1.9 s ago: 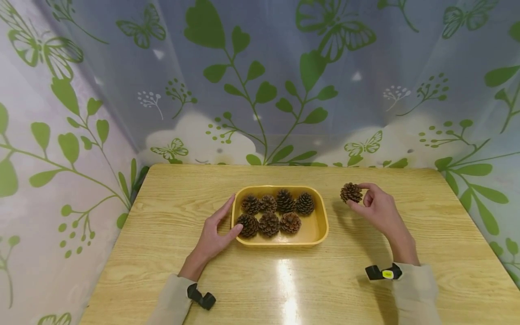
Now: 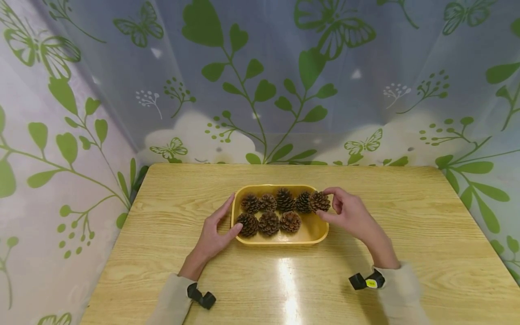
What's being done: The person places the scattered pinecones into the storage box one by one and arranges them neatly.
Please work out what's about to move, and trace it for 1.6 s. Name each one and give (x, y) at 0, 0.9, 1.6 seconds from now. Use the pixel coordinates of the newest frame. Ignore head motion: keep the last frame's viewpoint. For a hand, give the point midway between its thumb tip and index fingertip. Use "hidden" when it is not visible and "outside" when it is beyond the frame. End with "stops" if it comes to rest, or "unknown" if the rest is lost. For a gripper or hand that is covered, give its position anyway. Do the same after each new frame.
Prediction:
brown pinecone: (319, 202) (309, 213) (309, 216)
right hand: (316, 202) (306, 211) (309, 215)

